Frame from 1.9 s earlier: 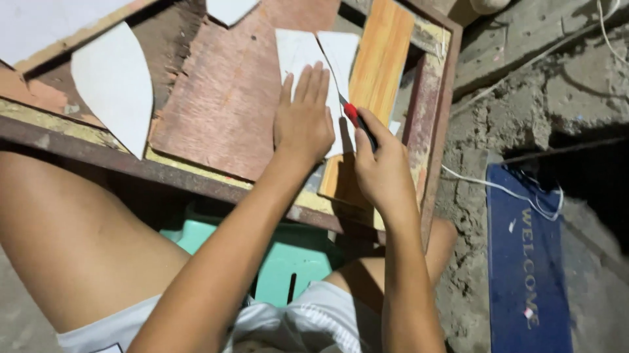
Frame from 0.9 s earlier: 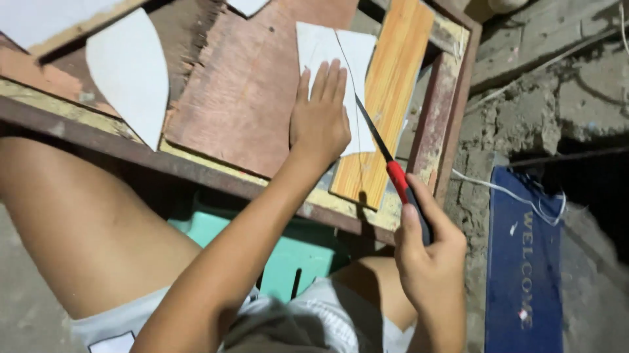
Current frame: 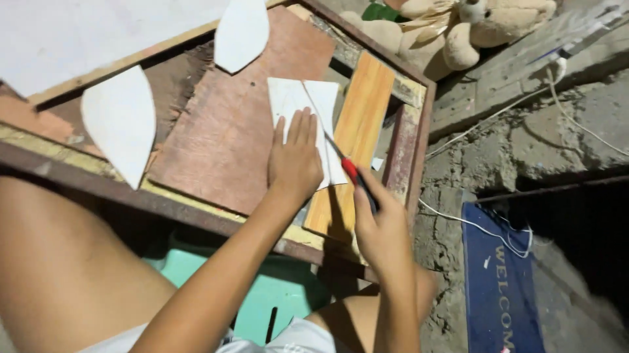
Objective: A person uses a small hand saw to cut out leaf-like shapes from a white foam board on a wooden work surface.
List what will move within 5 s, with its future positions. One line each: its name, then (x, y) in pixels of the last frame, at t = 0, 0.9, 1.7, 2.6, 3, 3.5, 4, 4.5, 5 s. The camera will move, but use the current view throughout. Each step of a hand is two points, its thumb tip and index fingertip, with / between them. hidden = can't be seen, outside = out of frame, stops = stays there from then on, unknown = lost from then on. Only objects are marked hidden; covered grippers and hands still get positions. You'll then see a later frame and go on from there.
small hand saw with red and black handle: (350, 169) (333, 141) (342, 171) (355, 204) (327, 151) (358, 217) (325, 148) (342, 184) (342, 178)
white foam board piece with curved cut: (307, 129) (299, 124) (300, 128) (300, 130) (297, 130) (300, 131) (296, 128) (298, 129) (289, 128)
right hand: (357, 190)/(355, 163) (341, 158)/(339, 136) (349, 192)/(346, 166) (365, 231)/(364, 199) (331, 164)/(333, 144) (366, 248)/(369, 217) (330, 162)/(332, 141) (347, 218)/(352, 183) (351, 209)/(352, 178)

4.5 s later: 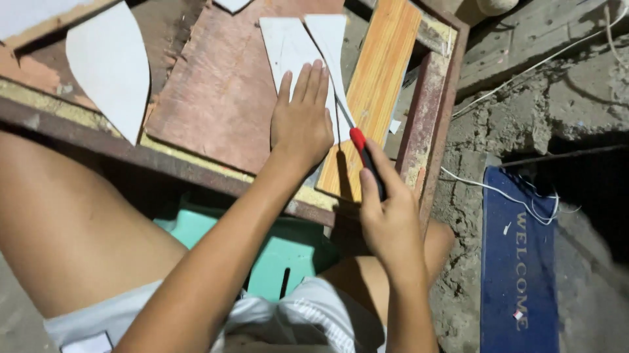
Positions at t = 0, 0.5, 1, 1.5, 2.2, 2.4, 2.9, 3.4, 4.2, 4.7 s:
small hand saw with red and black handle: (358, 138) (358, 131) (359, 145) (343, 104) (339, 116) (355, 146) (365, 153) (336, 109) (326, 108) (327, 105)
white foam board piece with curved cut: (308, 79) (298, 78) (299, 78) (305, 74) (295, 74) (297, 75) (297, 75) (299, 76) stops
left hand: (328, 109)/(326, 68) (324, 105)/(316, 65) (324, 106)/(318, 67) (325, 107)/(319, 66) (320, 105)/(314, 64) (321, 104)/(314, 63) (320, 105)/(314, 65) (323, 105)/(316, 64) (320, 105)/(315, 64) (320, 108)/(316, 70)
right hand: (363, 176)/(369, 137) (368, 165)/(369, 131) (368, 176)/(370, 144) (353, 130)/(351, 107) (345, 149)/(343, 116) (366, 187)/(366, 150) (377, 186)/(374, 154) (344, 131)/(344, 105) (321, 143)/(315, 120) (316, 130)/(325, 105)

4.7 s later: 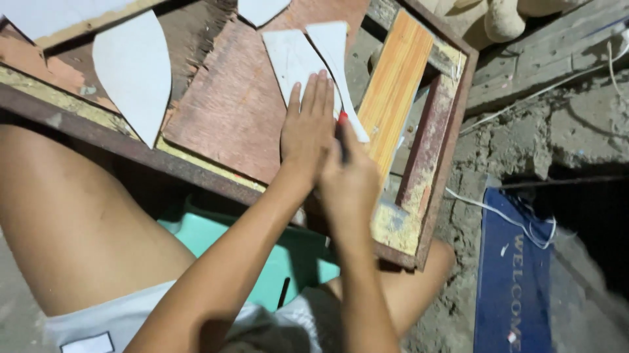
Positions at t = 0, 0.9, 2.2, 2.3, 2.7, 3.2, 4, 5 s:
small hand saw with red and black handle: (343, 119) (345, 133) (363, 136) (364, 136) (363, 136) (342, 131) (344, 131) (340, 134)
left hand: (332, 119)/(332, 82) (323, 117)/(317, 77) (316, 106)/(307, 63) (317, 98)/(303, 56) (324, 96)/(302, 54) (331, 122)/(326, 83) (328, 120)/(330, 84) (314, 115)/(317, 83)
right hand: (331, 142)/(341, 118) (339, 169)/(346, 150) (385, 168)/(365, 159) (386, 168)/(363, 158) (383, 169)/(365, 159) (334, 167)/(342, 151) (340, 166)/(351, 145) (334, 162)/(327, 171)

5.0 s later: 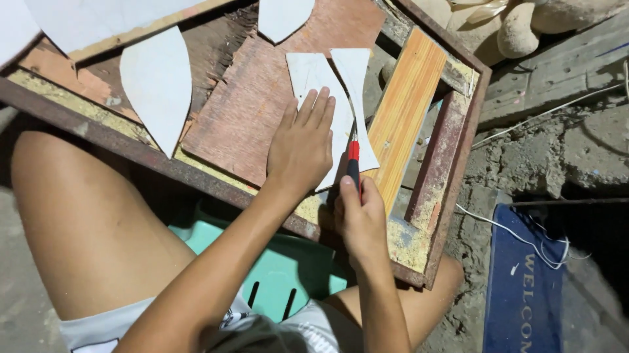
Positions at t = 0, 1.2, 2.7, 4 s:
small hand saw with red and black handle: (354, 151) (363, 192) (444, 205) (439, 201)
white foam board piece with curved cut: (329, 116) (340, 120) (350, 124) (350, 124)
left hand: (329, 131)/(333, 100) (335, 135)/(341, 99) (282, 118)/(274, 63) (295, 105)/(288, 65)
right hand: (347, 178)/(340, 187) (360, 250)/(352, 242) (417, 240)/(414, 220) (413, 237)/(410, 218)

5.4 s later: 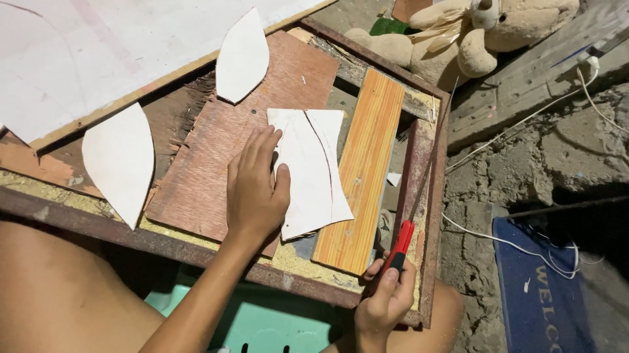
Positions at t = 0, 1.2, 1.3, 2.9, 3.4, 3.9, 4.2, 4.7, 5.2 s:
small hand saw with red and black handle: (406, 231) (405, 231) (405, 232) hidden hidden (420, 326) (432, 325) (461, 292) (386, 271)
white foam board piece with curved cut: (308, 172) (308, 172) (308, 172) (298, 162) stops
left hand: (281, 166)/(281, 132) (282, 166)/(281, 133) (282, 166)/(281, 132) (309, 183)/(302, 144) (309, 183)/(301, 144) (310, 184)/(302, 144) (309, 186)/(304, 149) (311, 186)/(304, 149) (309, 179)/(303, 142)

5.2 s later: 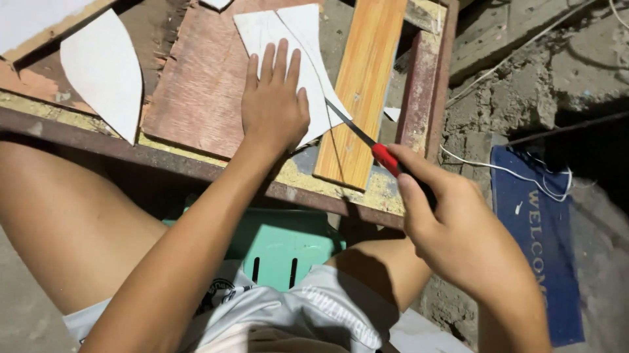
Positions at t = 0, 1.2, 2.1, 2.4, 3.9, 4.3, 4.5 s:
small hand saw with red and black handle: (384, 156) (321, 97) (368, 168) (364, 165) (352, 178) (315, 108) (327, 113)
white foam board piece with curved cut: (290, 76) (279, 52) (277, 61) stops
right hand: (402, 180)/(382, 149) (328, 111)/(326, 90) (386, 205)/(381, 165) (381, 201)/(375, 165) (364, 211)/(365, 173) (321, 123)/(319, 100) (335, 128)/(335, 106)

